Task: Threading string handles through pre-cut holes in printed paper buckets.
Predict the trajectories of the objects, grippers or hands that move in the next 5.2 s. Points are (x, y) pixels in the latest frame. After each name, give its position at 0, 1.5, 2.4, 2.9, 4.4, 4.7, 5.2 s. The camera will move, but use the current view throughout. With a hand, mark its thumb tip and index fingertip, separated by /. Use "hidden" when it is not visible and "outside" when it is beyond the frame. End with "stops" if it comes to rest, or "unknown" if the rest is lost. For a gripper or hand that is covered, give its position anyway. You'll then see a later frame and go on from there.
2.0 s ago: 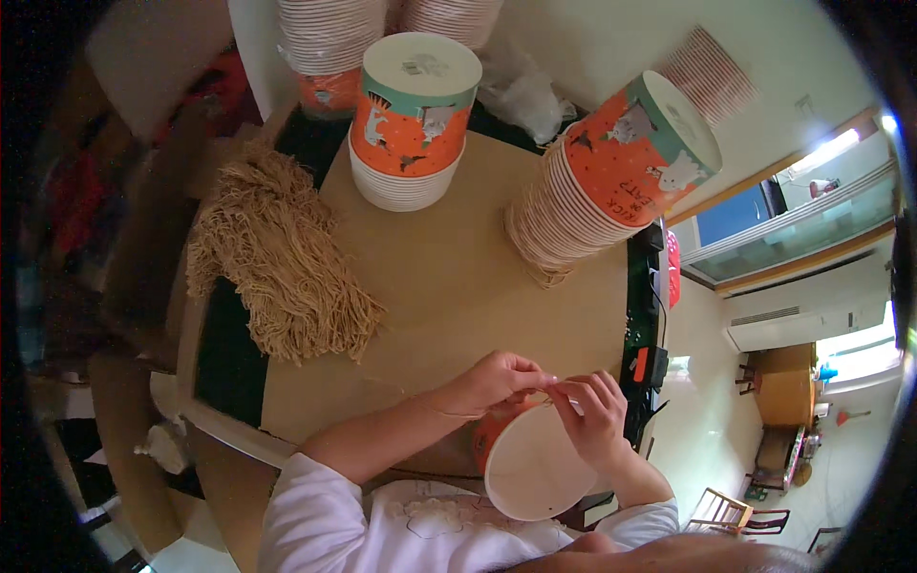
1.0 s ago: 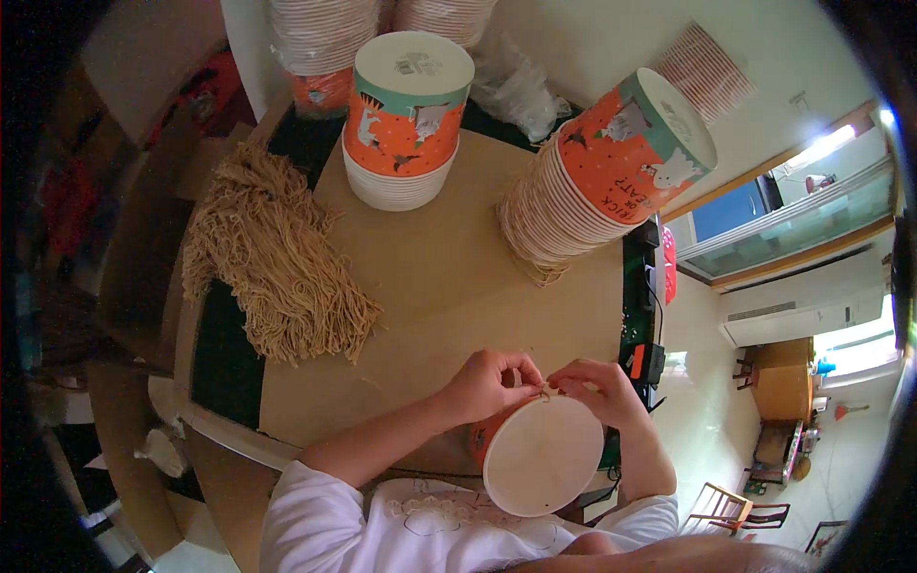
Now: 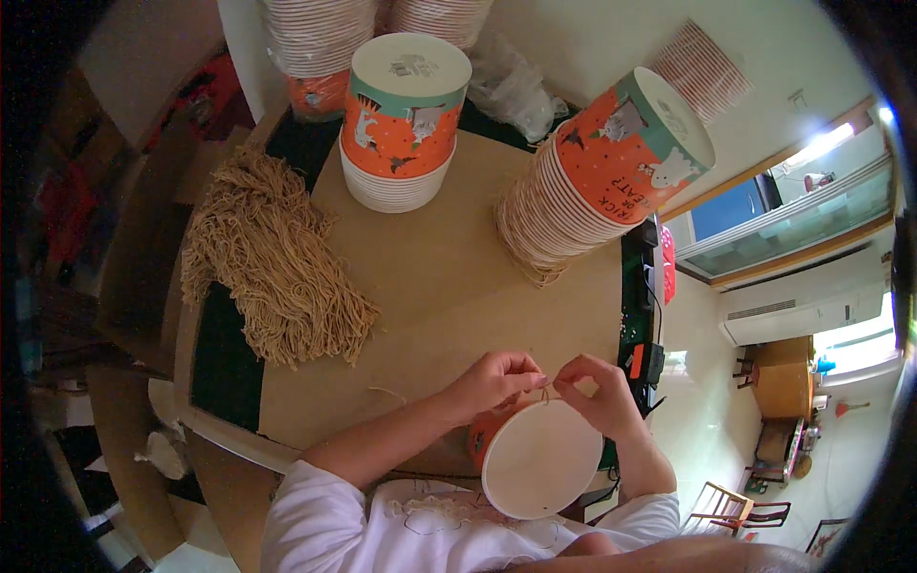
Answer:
tan string handle: (433, 415) (424, 422) (440, 423) (449, 428) (446, 422) (445, 418) (442, 414)
left hand: (541, 379)/(538, 384) (539, 386)/(540, 381) (526, 378)/(526, 375) (540, 401)/(547, 382) (540, 391)/(541, 386) (534, 393)/(537, 389) (535, 380)/(536, 387)
right hand: (562, 389)/(562, 381) (552, 395)/(551, 390) (547, 398)/(544, 397) (551, 398)/(551, 398) stops

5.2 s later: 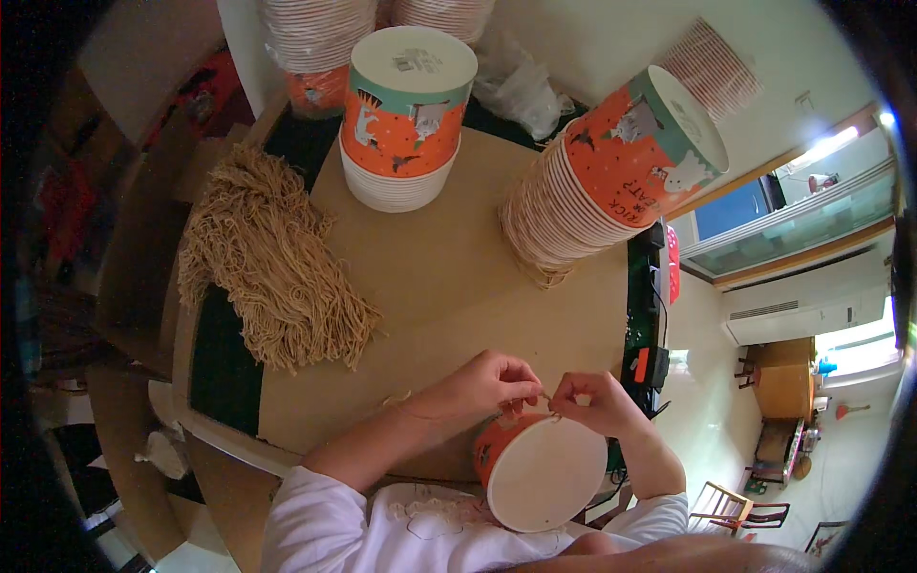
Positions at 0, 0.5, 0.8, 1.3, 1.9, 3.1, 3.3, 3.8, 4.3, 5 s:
orange printed paper bucket: (540, 468) (540, 470) (541, 470) (541, 467) (537, 462) (526, 458) (525, 459) (525, 458) (524, 467) (553, 407)
tan string handle: (444, 420) (458, 416) (458, 417) (545, 393) (467, 398) (546, 380) (541, 374) (546, 374) (542, 377) (559, 404)
left hand: (538, 386)/(539, 393) (542, 373)/(539, 382) (543, 377)/(542, 384) (537, 375)/(540, 375) (541, 376)/(547, 375) (533, 359)/(531, 357) (534, 360)/(532, 358) (540, 361)/(538, 359) (530, 354)/(528, 353) (510, 377)/(517, 366)
right hand: (554, 407)/(555, 406) (562, 384)/(560, 380) (549, 392)/(553, 383) (552, 384)/(558, 374) (548, 386)/(553, 377) (563, 386)/(559, 388) (557, 380)/(547, 397) (552, 390)/(550, 399) (560, 407)/(557, 411) (600, 413)/(636, 367)

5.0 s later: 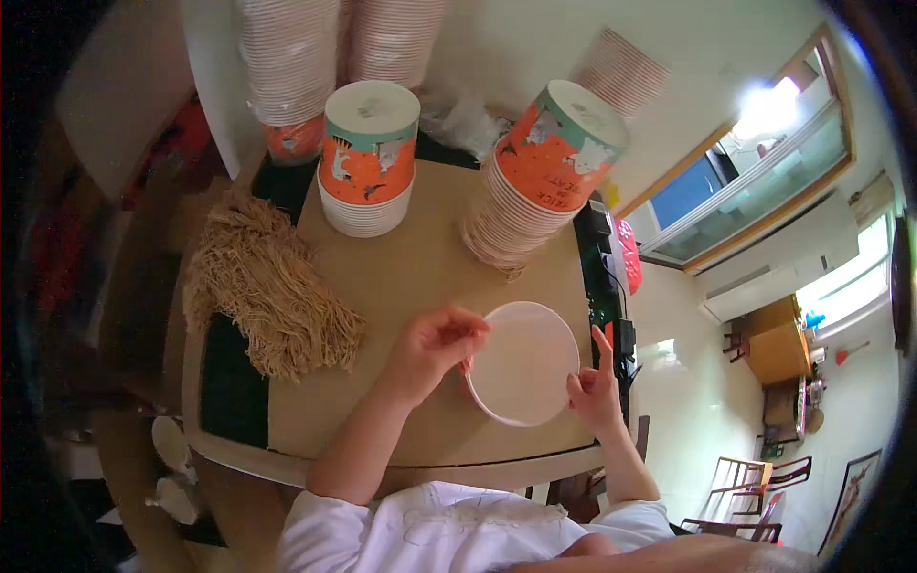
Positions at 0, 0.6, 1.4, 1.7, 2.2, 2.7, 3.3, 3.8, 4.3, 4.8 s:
orange printed paper bucket: (521, 364) (520, 379) (520, 379) (520, 371) (511, 402) (508, 410) (507, 424) (509, 425) (508, 425) (509, 413)
tan string handle: (524, 358) (561, 439) (577, 418) (667, 441) (536, 438) (529, 435) (530, 406) (534, 397) (528, 395) (527, 431)
left hand: (480, 342)/(483, 332) (563, 490)/(576, 483) (539, 475)/(555, 458) (471, 362)/(463, 348) (481, 344)/(479, 339) (495, 357)/(508, 351) (518, 401)/(533, 381) (525, 388)/(525, 382) (519, 363)/(504, 368) (485, 360)/(498, 351)
right hand: (575, 379)/(598, 333) (579, 413)/(568, 411) (607, 370)/(599, 376) (805, 450)/(802, 435) (509, 372)/(503, 382) (504, 367)/(492, 369) (540, 392)/(539, 383) (538, 382)/(535, 381) (524, 378)/(524, 381) (507, 371)/(500, 376)

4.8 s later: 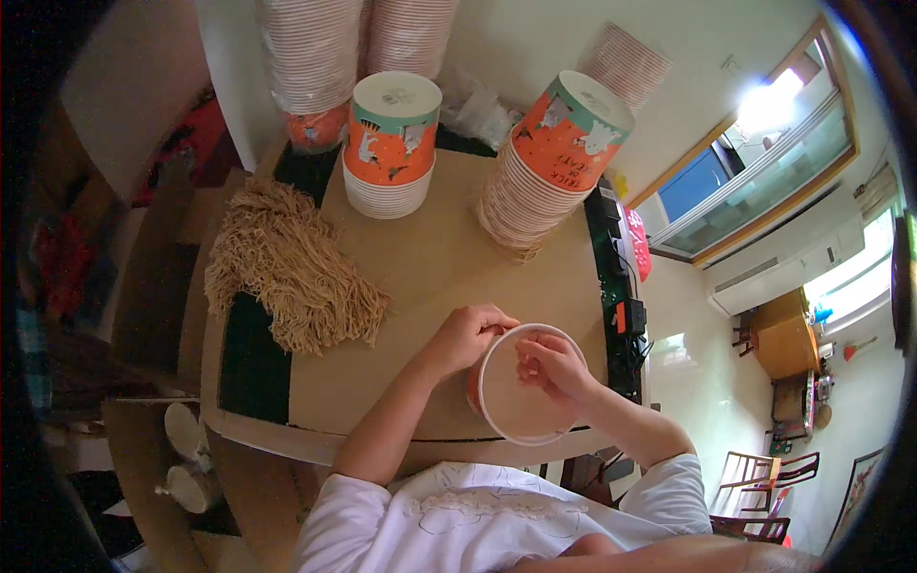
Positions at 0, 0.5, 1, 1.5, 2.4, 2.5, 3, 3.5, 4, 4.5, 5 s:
orange printed paper bucket: (527, 384) (528, 384) (541, 382) (547, 386) (551, 405) (551, 402) (536, 404) (530, 412) (528, 406) stops
tan string handle: (545, 401) (540, 397) (541, 384) (531, 373) (532, 353) (534, 351) (516, 382) (516, 366) (514, 373) stops
left hand: (503, 331)/(516, 323) (504, 335)/(517, 327) (506, 337)/(515, 330) (518, 327)/(525, 324) (529, 366)/(517, 354) (530, 356)/(520, 351) (525, 335)/(520, 336) (527, 323)/(538, 309) (544, 352)/(539, 344) (528, 346)/(532, 342) (530, 348)/(533, 343)
right hand: (524, 343)/(518, 348) (522, 343)/(515, 348) (524, 340)/(519, 347) (515, 324)/(506, 319) (541, 342)/(541, 340) (544, 342)/(543, 339) (544, 342)/(544, 339) (548, 343)/(548, 340) (550, 343)/(550, 343) (540, 333)/(540, 332) (536, 331)/(537, 330)

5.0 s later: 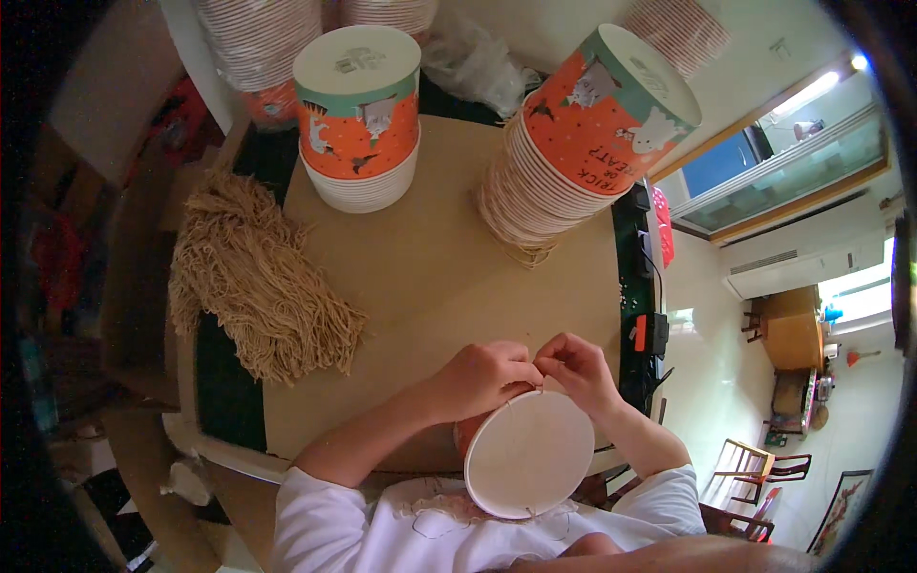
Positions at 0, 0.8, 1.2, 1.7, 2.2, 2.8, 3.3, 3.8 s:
tan string handle: (510, 415) (513, 430) (513, 424) (515, 433) stops
right hand: (541, 363)/(542, 360) (546, 373)/(546, 380) (546, 380)/(544, 378) (543, 391)/(548, 384) (549, 398)/(545, 384) (539, 385)/(536, 381) stops

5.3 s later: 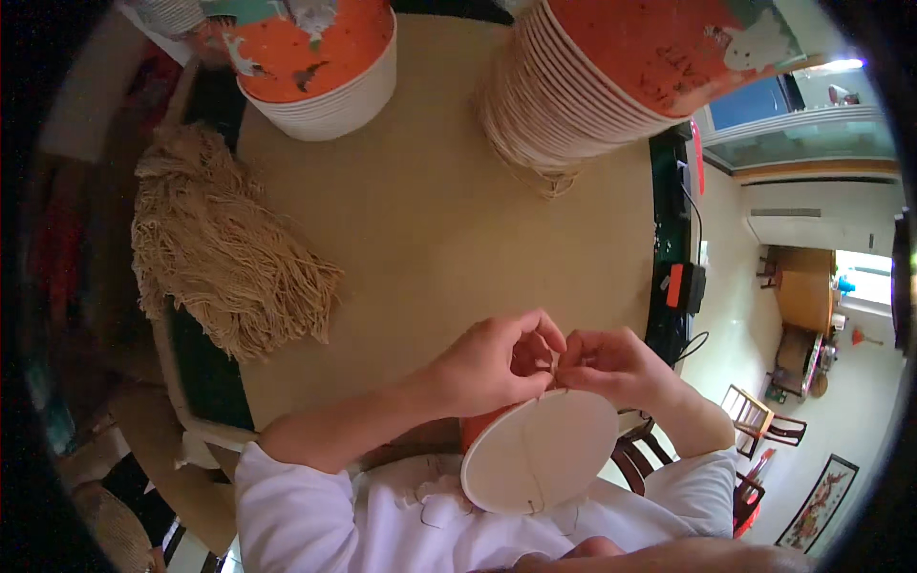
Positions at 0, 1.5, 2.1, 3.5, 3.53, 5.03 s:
orange printed paper bucket: (536, 447) (531, 445) (532, 447) (537, 428) (537, 429) (526, 439)
tan string handle: (523, 433) (526, 422) (537, 424) (556, 391) (556, 392) (519, 403)
left hand: (550, 378)/(556, 353) (543, 360)/(544, 361) (540, 343)/(534, 345) (537, 330)/(535, 328) (538, 331)/(537, 330) (534, 327)/(536, 308)
right hand: (566, 374)/(563, 376) (567, 375)/(564, 376) (568, 374)/(566, 378) (552, 334)/(555, 322) stops

